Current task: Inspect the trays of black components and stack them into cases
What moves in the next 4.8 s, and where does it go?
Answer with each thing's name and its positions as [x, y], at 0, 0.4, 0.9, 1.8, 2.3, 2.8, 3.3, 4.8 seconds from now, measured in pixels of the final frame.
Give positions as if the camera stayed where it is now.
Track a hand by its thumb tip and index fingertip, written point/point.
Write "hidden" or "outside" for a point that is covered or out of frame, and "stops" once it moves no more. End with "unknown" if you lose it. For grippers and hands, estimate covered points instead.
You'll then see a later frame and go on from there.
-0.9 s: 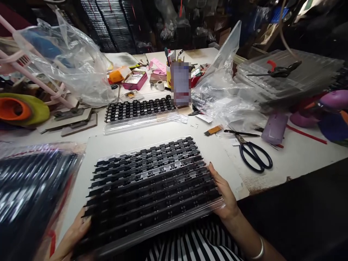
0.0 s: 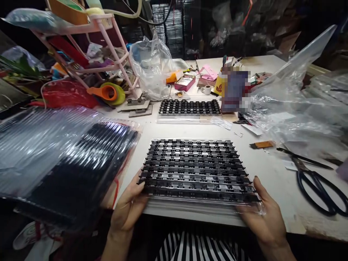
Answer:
small black component: hidden hidden hidden [189, 202] [198, 213] [200, 215] [193, 212] hidden
left hand: [142, 181]/[144, 162] [142, 183]/[143, 165] [146, 185]/[134, 169] [177, 213]/[184, 212] [192, 220]/[198, 215] [194, 220]/[200, 218] [193, 213]/[196, 212] [144, 180]/[151, 170]
right hand: [251, 179]/[249, 173] [249, 178]/[245, 174] [258, 183]/[260, 169] [205, 223]/[195, 208] [206, 218]/[204, 220] [207, 217]/[205, 220] [206, 219]/[201, 224] [274, 196]/[267, 189]

